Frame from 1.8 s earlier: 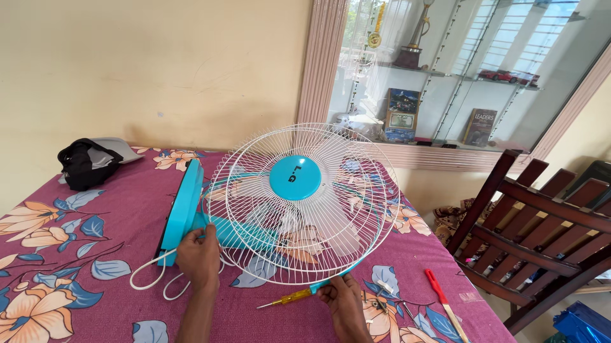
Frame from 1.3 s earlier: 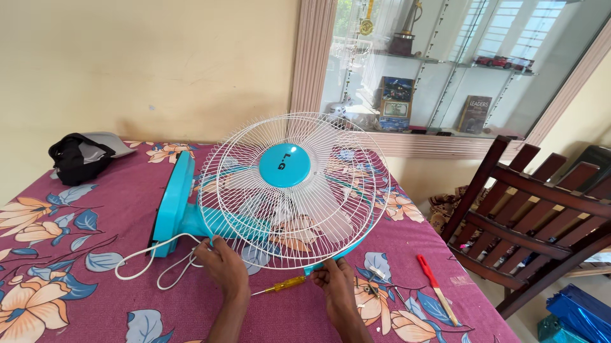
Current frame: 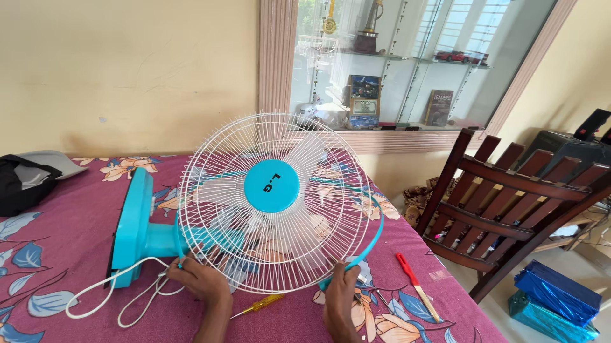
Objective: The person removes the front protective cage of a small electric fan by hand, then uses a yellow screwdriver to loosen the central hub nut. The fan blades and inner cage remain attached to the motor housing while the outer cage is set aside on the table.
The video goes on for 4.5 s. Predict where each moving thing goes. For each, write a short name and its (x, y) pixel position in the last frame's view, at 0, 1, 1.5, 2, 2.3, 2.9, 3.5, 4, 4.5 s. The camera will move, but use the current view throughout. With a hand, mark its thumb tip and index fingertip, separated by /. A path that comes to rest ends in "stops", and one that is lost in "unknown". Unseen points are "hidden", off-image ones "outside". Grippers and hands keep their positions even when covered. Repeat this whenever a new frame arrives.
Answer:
teal plastic rim ring: (281, 233) (267, 222) (263, 220) (272, 177) (233, 162) (194, 149) (272, 211) (331, 189) (403, 231)
left hand: (185, 259)/(184, 257) (175, 250)/(175, 250) (175, 252)/(171, 252) (159, 254)/(163, 249) (153, 268)/(151, 260) (150, 285)/(149, 280) (179, 279)/(161, 257) (236, 273)/(222, 247) (321, 274)/(311, 246)
right hand: (340, 264)/(339, 270) (322, 261)/(324, 265) (325, 269)/(324, 277) (336, 270)/(334, 270) (331, 274)/(347, 255) (331, 280)/(329, 270) (354, 274)/(348, 265) (371, 286)/(370, 280) (407, 309)/(427, 305)

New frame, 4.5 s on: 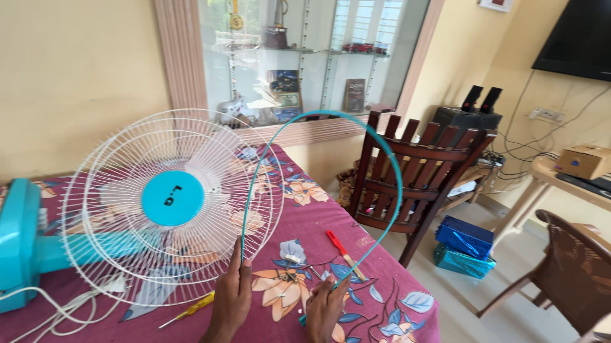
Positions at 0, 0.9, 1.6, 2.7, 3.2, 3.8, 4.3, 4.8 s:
teal plastic rim ring: (321, 208) (322, 244) (286, 233) (296, 232) stops
white front fan cage with teal cap: (174, 201) (174, 201) (174, 201) (174, 201) (174, 201) (174, 201) (178, 183) (185, 182)
left hand: (247, 261)/(236, 237) (274, 284)/(253, 265) (275, 280)/(274, 264) (258, 278)/(259, 267) (149, 262)/(144, 249) (104, 272)/(86, 278) (140, 256)/(108, 254) (139, 247)/(106, 244)
right hand: (331, 276)/(349, 269) (344, 284)/(362, 271) (310, 272)/(325, 268) (315, 274)/(317, 271) (262, 261)/(262, 258) (250, 236)/(262, 238) (261, 203)/(264, 202) (259, 211)/(265, 209)

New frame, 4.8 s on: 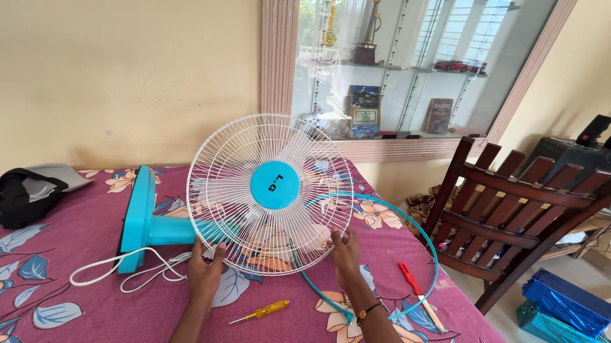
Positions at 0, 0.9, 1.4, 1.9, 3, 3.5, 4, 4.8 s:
white front fan cage with teal cap: (273, 191) (289, 208) (296, 208) (293, 213) (257, 290) (261, 280) (260, 281) (255, 277)
yellow screwdriver: (263, 312) (263, 312) (273, 319) (230, 310) (202, 314) (110, 312) (183, 269) (269, 272)
left hand: (225, 244)/(199, 236) (221, 274)/(203, 260) (269, 328)/(266, 318) (227, 321)/(224, 309) (197, 331)/(190, 324) (116, 321)/(108, 318) (187, 285)/(180, 267) (273, 276)/(272, 268)
right hand: (334, 229)/(338, 227) (358, 252)/(366, 251) (372, 250)/(383, 242) (360, 269)/(387, 263) outside outside outside outside

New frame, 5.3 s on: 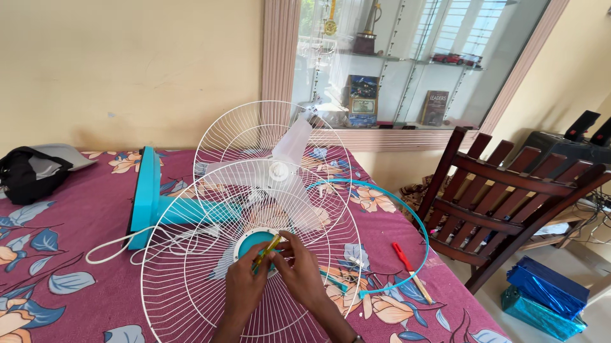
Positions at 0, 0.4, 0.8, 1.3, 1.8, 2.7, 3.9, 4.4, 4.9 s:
white front fan cage with teal cap: (255, 252) (255, 252) (255, 252) (255, 252) (256, 252) (262, 244) (262, 241) stops
yellow screwdriver: (268, 250) (273, 251) (301, 243) (296, 250) (295, 245) (298, 268) (305, 244) (303, 251) (305, 250)
left hand: (269, 255)/(268, 243) (275, 257)/(276, 244) (235, 243)/(231, 234) (152, 250)/(116, 249) (146, 249)/(162, 250) (238, 239)/(223, 223) (280, 276)/(265, 266) stops
right hand: (273, 254)/(280, 233) (276, 249)/(275, 241) (310, 238)/(308, 239) (299, 247)/(304, 237) (298, 241)/(305, 231) (301, 260)/(302, 258) (305, 241)/(311, 237) (302, 247)/(310, 243) (305, 248)/(312, 242)

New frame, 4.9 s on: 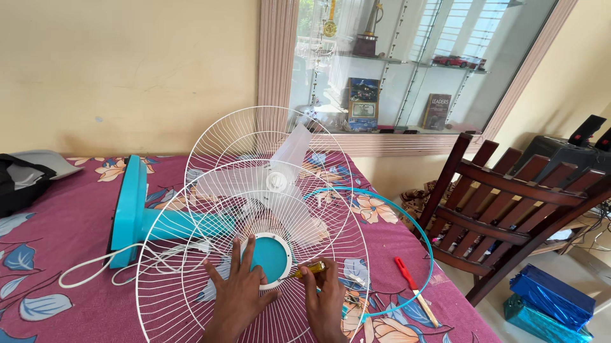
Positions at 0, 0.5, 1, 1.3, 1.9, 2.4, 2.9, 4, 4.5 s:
yellow screwdriver: (305, 272) (301, 271) (286, 271) (283, 267) (315, 259) (307, 266) (306, 267) (291, 255) (312, 262)
right hand: (305, 269)/(314, 262) (295, 272)/(305, 262) (282, 276)/(286, 263) (281, 273)/(280, 260) (309, 253)/(322, 251) (297, 262)/(313, 258) (299, 266)/(310, 258) (283, 264)/(286, 254) (303, 257)/(314, 255)

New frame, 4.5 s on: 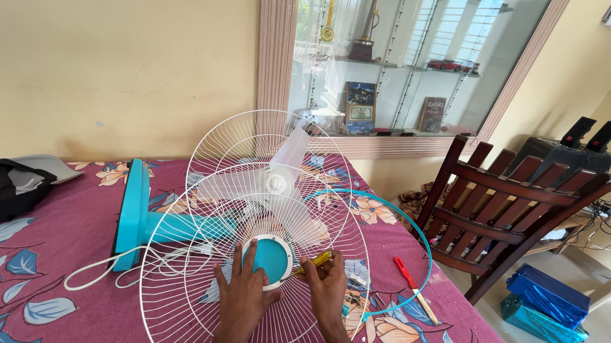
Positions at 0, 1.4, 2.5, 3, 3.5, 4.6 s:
yellow screwdriver: (313, 263) (290, 263) (315, 267) (308, 267) (294, 270) (313, 263)
left hand: (284, 299)/(263, 286) (279, 300)/(259, 284) (281, 296)/(265, 274) (248, 267)/(245, 250) (244, 265)/(242, 251) (242, 262)/(241, 248)
right hand: (305, 258)/(315, 256) (275, 267)/(291, 261) (304, 262)/(317, 257) (298, 265)/(312, 256) (280, 270)/(294, 262) (302, 261)/(318, 252)

